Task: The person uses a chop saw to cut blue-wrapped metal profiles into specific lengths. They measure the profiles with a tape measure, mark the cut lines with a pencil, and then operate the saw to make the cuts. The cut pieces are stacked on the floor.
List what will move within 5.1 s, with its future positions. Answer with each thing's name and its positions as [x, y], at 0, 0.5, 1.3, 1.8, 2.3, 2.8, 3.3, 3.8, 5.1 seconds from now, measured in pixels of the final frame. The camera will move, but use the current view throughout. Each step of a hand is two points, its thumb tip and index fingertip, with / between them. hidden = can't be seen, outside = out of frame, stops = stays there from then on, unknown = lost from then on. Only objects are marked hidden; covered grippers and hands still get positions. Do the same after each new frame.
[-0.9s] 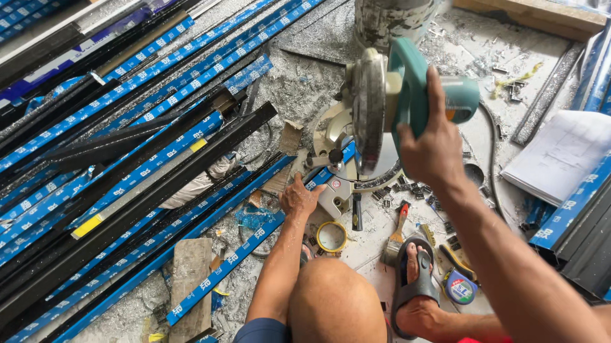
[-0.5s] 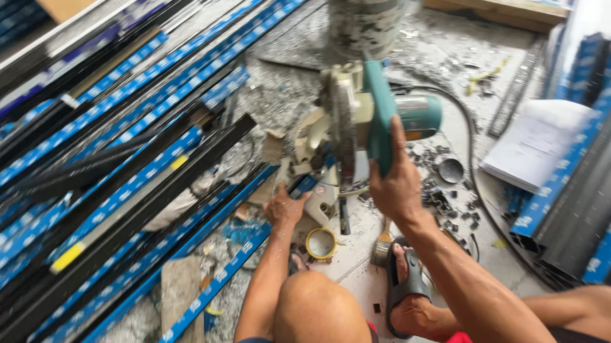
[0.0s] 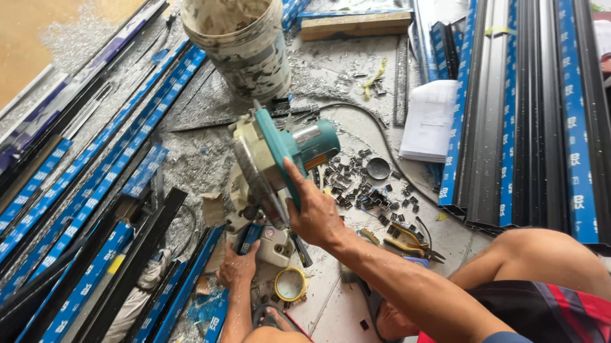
teal chop saw: [280, 159] [281, 159] [276, 166] [280, 170] [281, 170] [281, 173] [283, 177] [259, 117] [270, 120]
right hand: [289, 203]/[287, 162] [292, 202]/[290, 162] [292, 207]/[289, 167] [296, 213]/[297, 179] [298, 216]/[300, 185] [297, 217]/[300, 188] [300, 222]/[305, 198] [234, 112]/[235, 77] [347, 143]/[350, 138]

